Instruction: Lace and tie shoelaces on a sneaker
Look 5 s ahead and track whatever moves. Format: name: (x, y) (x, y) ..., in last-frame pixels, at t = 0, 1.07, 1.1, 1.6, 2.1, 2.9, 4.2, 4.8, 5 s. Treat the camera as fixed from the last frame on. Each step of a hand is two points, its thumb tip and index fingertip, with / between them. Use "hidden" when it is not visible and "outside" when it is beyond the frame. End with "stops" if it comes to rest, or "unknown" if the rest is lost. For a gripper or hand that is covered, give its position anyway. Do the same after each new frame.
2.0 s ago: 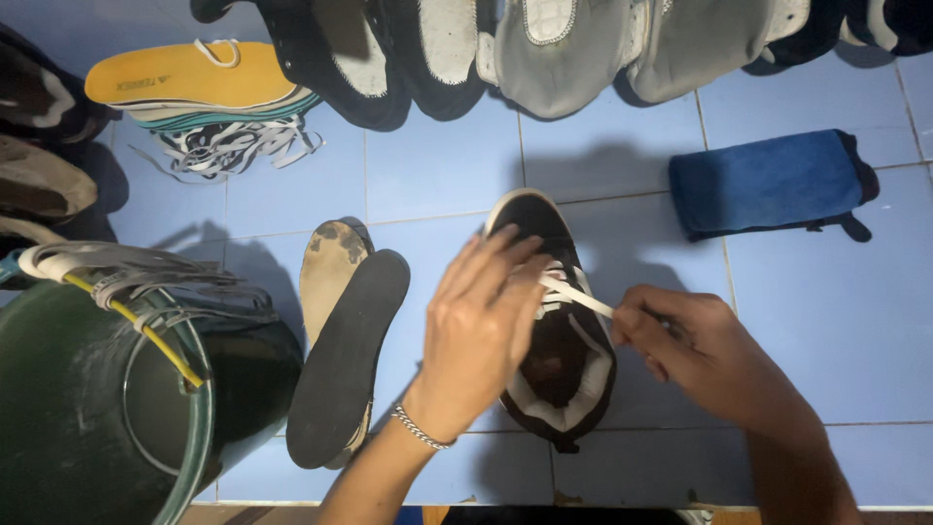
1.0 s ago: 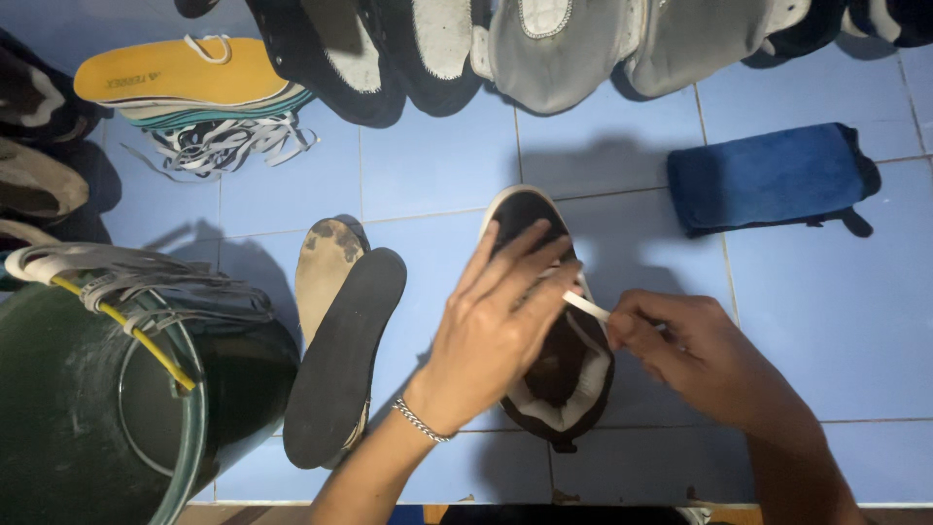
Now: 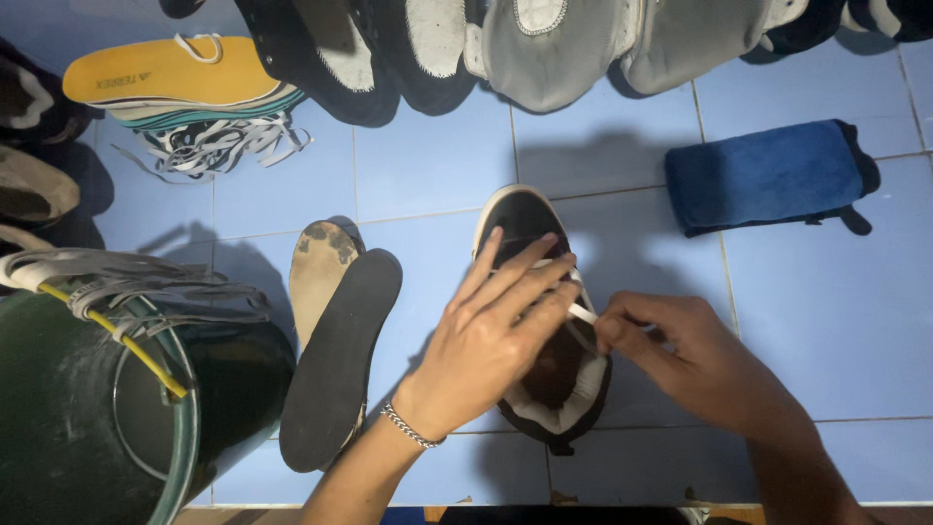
white shoelace: (579, 311) (547, 275) (548, 275) (541, 276) (544, 276) (541, 274) (553, 273) stops
black sneaker with white trim: (545, 318) (543, 313) (543, 313) (544, 305) (547, 304) (548, 302) (556, 303) stops
left hand: (551, 302)/(573, 285) (521, 273)/(517, 239) (525, 276)/(518, 236) (555, 337)/(542, 318) (568, 327)/(564, 310) (570, 325)/(570, 310) (568, 324)/(573, 321) stops
right hand: (603, 323)/(610, 358) (614, 325)/(601, 317) (612, 323)/(599, 313) (594, 314)/(586, 305) (589, 310)/(586, 308) (599, 323)/(581, 315) (597, 309)/(590, 304) stops

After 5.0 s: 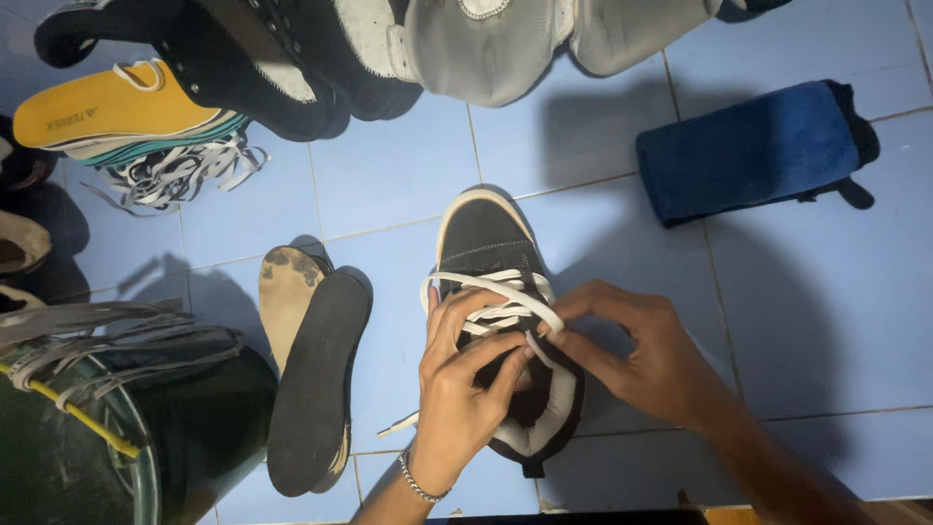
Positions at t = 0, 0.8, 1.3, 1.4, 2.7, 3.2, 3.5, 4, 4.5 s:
white shoelace: (504, 293) (510, 288) (506, 288) (506, 287) (485, 293) stops
black sneaker with white trim: (512, 324) (510, 321) (508, 319) (508, 318) (484, 329) (472, 325) stops
left hand: (530, 343)/(531, 342) (549, 369)/(538, 350) (545, 364)/(539, 350) (545, 364)/(538, 352) (451, 404)/(470, 376) (449, 424)/(474, 397) (453, 419)/(480, 406) (462, 429)/(486, 416) (463, 422)/(487, 413)
right hand: (552, 335)/(545, 327) (567, 323)/(561, 321) (563, 326)/(555, 330) (564, 321)/(554, 323) (533, 336)/(526, 320) (500, 360)/(486, 352) (499, 354)/(490, 351) (497, 362)/(485, 348) (498, 362)/(490, 350)

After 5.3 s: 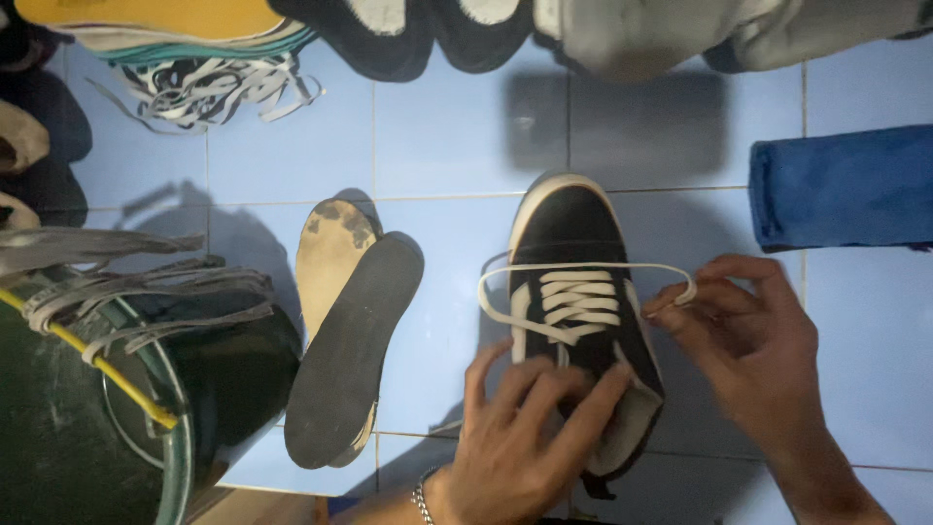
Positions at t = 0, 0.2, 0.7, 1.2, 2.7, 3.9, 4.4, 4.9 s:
white shoelace: (579, 287) (577, 288) (584, 296) (589, 303) (590, 306) (594, 310) (591, 314) (582, 315)
black sneaker with white trim: (583, 328) (592, 324) (603, 325) (604, 330) (595, 335) (595, 340) (593, 343) (589, 350)
left hand: (595, 402)/(627, 371) (613, 386)/(638, 362) (610, 385)/(630, 371) (620, 389)/(633, 374) (616, 351)/(615, 345) (600, 371)/(589, 379) (590, 383)/(577, 392) (611, 388)/(602, 344)
right hand: (661, 314)/(697, 281) (668, 318)/(677, 300) (637, 335)/(649, 319) (641, 340)/(646, 330) (628, 384)/(655, 363) (650, 374)/(669, 378) (652, 374)/(670, 376) (616, 338)/(633, 335)

